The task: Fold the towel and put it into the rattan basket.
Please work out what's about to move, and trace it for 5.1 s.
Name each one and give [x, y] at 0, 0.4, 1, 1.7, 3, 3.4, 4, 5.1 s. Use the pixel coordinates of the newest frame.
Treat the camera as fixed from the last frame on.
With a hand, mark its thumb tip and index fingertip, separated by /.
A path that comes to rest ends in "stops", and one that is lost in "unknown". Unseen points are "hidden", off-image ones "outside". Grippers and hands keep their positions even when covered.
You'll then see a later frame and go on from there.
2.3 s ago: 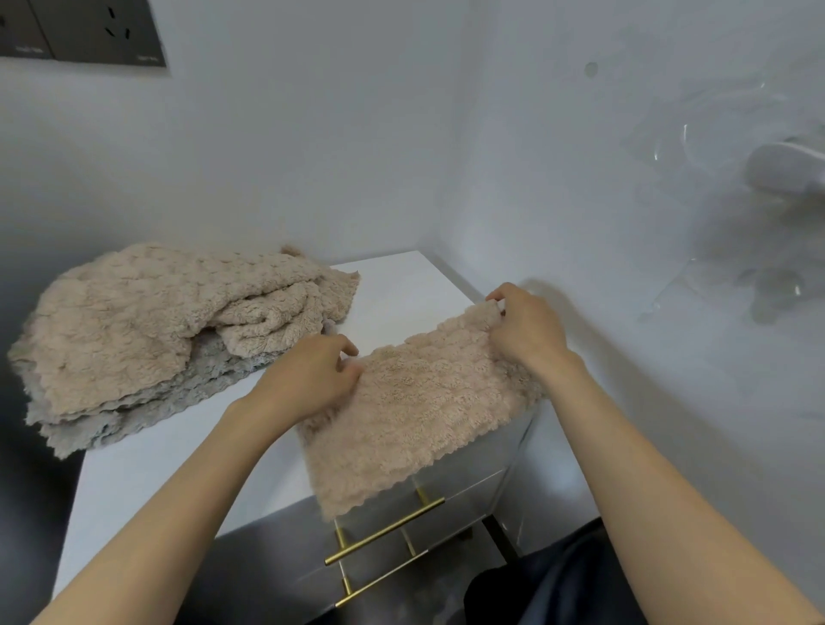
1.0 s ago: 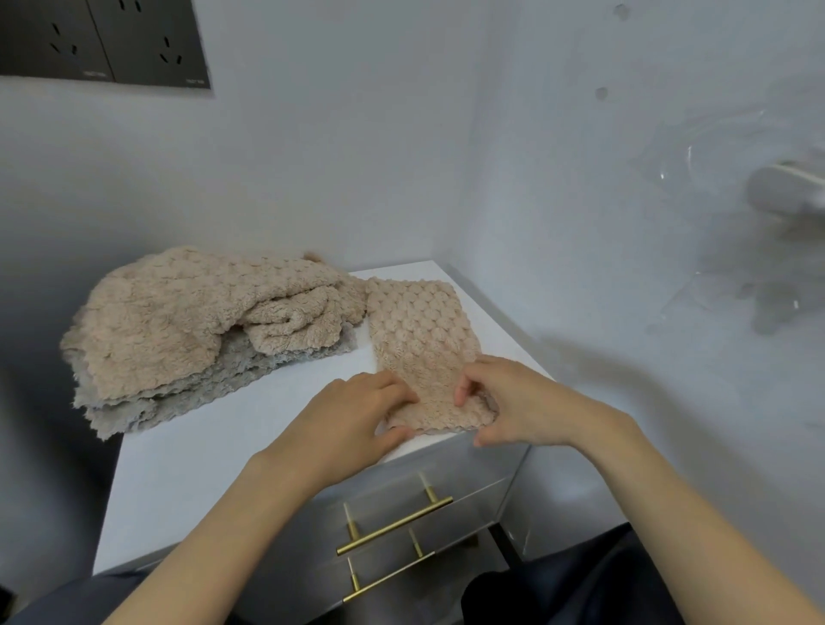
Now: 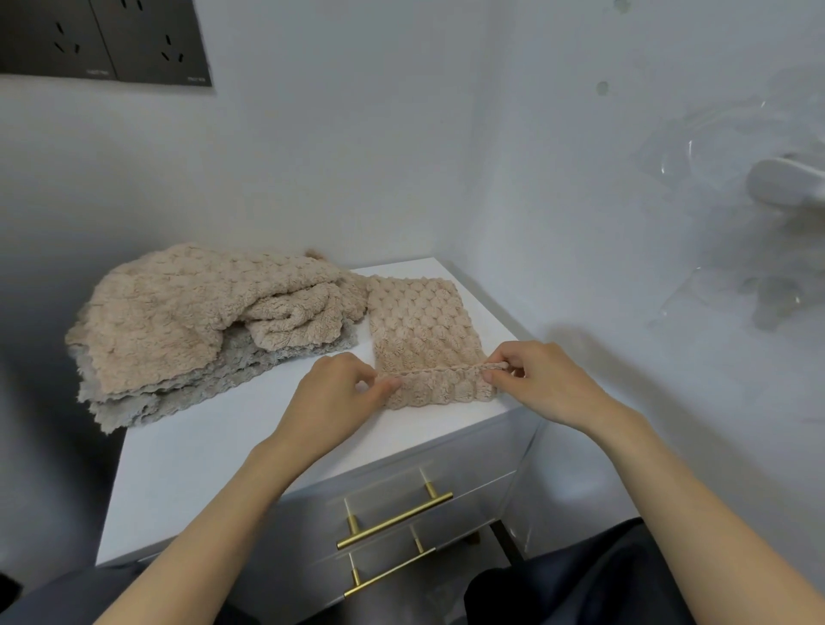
left hand: [400, 374]/[380, 403] [400, 376]/[374, 401] [397, 374]/[375, 397] [401, 401]/[402, 378] [382, 361]/[375, 368] [378, 361]/[377, 363] [400, 391]/[403, 359] [379, 355]/[365, 385]
right hand: [481, 372]/[482, 376] [489, 369]/[479, 352] [439, 405]/[433, 357] [486, 390]/[459, 363] [413, 409]/[392, 360] [463, 399]/[451, 350] [487, 385]/[455, 356] [470, 363]/[443, 327]

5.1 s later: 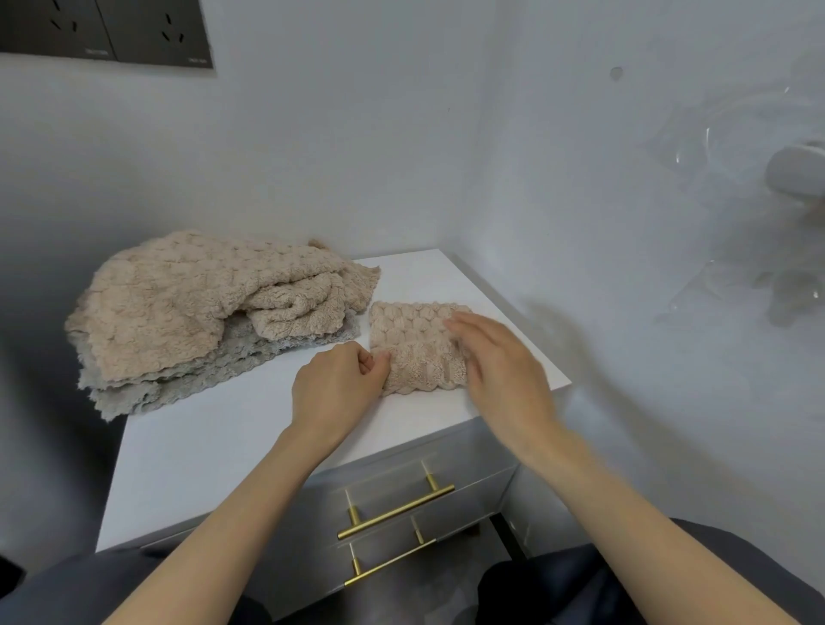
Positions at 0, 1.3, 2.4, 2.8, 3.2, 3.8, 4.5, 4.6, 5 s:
beige textured towel: [423, 348] [428, 348] [427, 362] [425, 363] [420, 363] [434, 372] [427, 378] [429, 378] [493, 358]
left hand: [382, 346]/[367, 376] [388, 380]/[410, 348] [388, 349]/[401, 342] [385, 353]/[396, 344] [401, 380]/[399, 340] [411, 351]/[366, 373] [410, 371]/[381, 379] [412, 369]/[390, 376] [465, 347]/[445, 335]
right hand: [474, 356]/[447, 318] [492, 367]/[460, 343] [456, 377]/[417, 332] [459, 383]/[450, 330] [460, 377]/[438, 339] [461, 352]/[472, 374] [450, 385]/[478, 383] [452, 382]/[473, 378] [515, 352]/[527, 342]

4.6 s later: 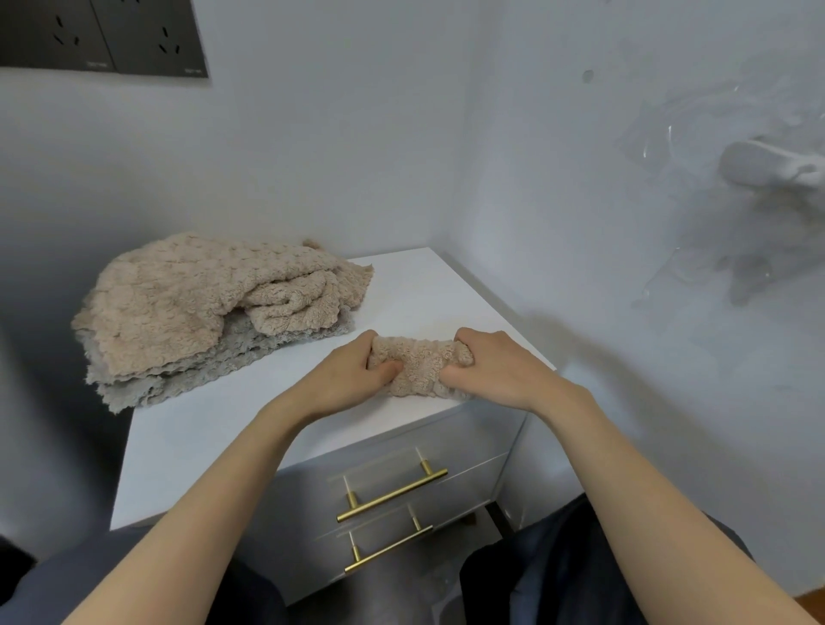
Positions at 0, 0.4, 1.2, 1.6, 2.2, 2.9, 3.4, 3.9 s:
beige textured towel: [420, 366] [478, 343] outside outside outside outside outside outside
left hand: [404, 358]/[383, 366] [452, 333]/[434, 324] outside/[801, 544] outside [664, 618]/[653, 609] [656, 624]/[647, 617] outside/[650, 623] [669, 616]/[664, 603]
right hand: [442, 369]/[462, 365] [498, 336]/[510, 327] outside/[818, 608] outside outside outside outside outside

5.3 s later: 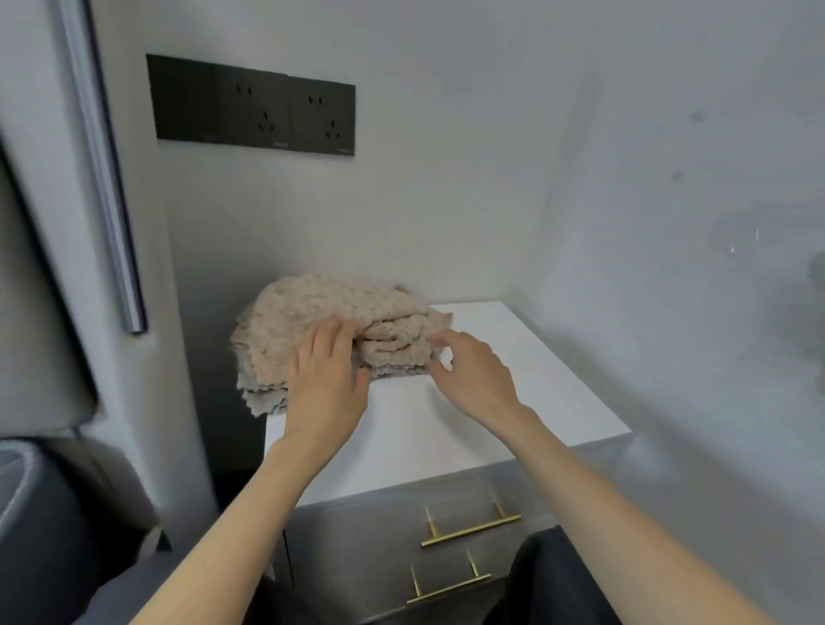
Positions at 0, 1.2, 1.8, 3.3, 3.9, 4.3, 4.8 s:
beige textured towel: [329, 313] [406, 333] [485, 402] [494, 345] [493, 418] [497, 416] [500, 414]
left hand: [360, 365]/[352, 318] [444, 346]/[451, 336] [428, 390]/[401, 392] [392, 310]/[393, 309] [416, 367]/[397, 372] [413, 370]/[381, 398] [405, 370]/[390, 383]
right hand: [434, 356]/[426, 334] [478, 290]/[448, 300] [564, 351]/[565, 355] [607, 331]/[608, 349] [566, 361]/[565, 365] [586, 380]/[599, 402] [592, 383]/[607, 398]

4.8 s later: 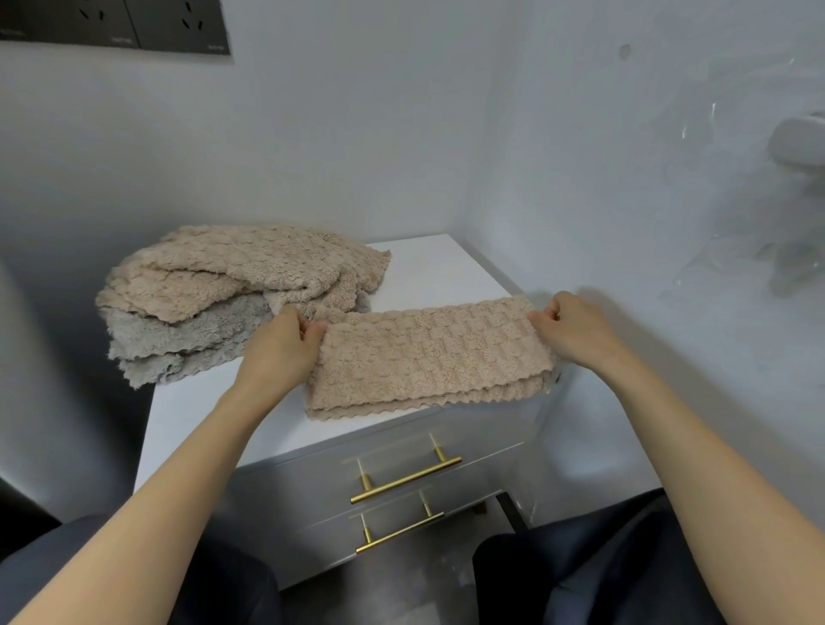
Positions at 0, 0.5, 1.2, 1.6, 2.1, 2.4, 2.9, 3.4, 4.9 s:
beige textured towel: [432, 356] [429, 357] [432, 360] [428, 360] [427, 359] [434, 358] [436, 356] [437, 316] [442, 313]
left hand: [322, 317]/[305, 334] [320, 316]/[305, 329] [368, 324]/[365, 310] [409, 345]/[405, 310] [367, 344]/[344, 313] [393, 327]/[388, 307] [384, 319]/[377, 298] [420, 329]/[393, 277] [424, 382]/[425, 343]
right hand: [532, 312]/[547, 326] [535, 321]/[550, 332] [511, 321]/[498, 307] [436, 342]/[428, 311] [500, 344]/[505, 320] [517, 344]/[536, 325] [536, 302]/[525, 271] [451, 243]/[431, 225] [507, 359]/[499, 354]

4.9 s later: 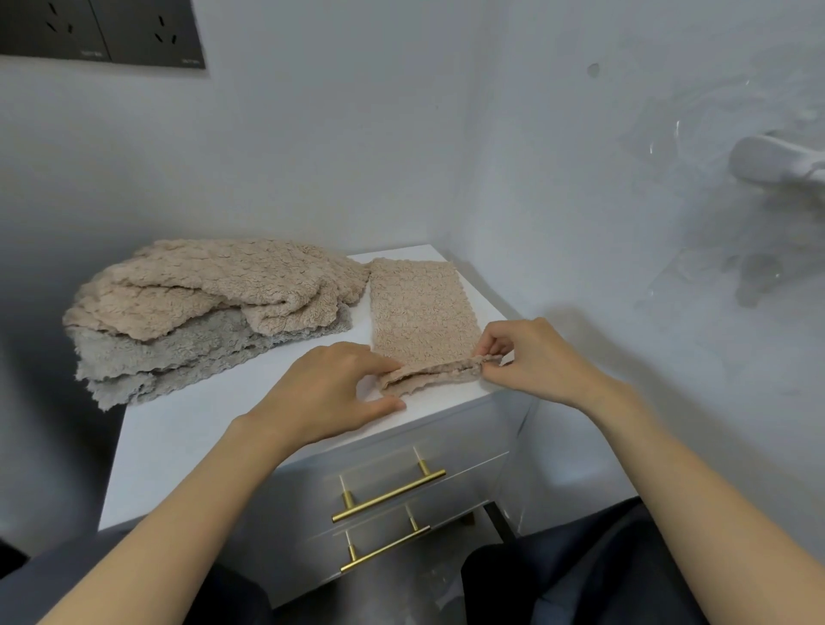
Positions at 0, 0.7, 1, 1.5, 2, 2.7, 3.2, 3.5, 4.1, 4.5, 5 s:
left hand: [406, 395]/[406, 356] [394, 350]/[394, 360] [391, 346]/[381, 370] [386, 336]/[374, 361] [386, 339]/[373, 362] [387, 350]/[400, 345] [393, 354]/[400, 333] [384, 345]/[385, 342] [389, 341]/[375, 344] stops
right hand: [488, 370]/[480, 366] [484, 375]/[472, 350] [475, 355]/[497, 368] [477, 337]/[485, 338] [421, 380]/[401, 334] [471, 368]/[456, 327] [486, 358]/[462, 331] [487, 341]/[475, 345] [485, 343]/[486, 329] [418, 368]/[402, 324] [465, 369]/[454, 327]

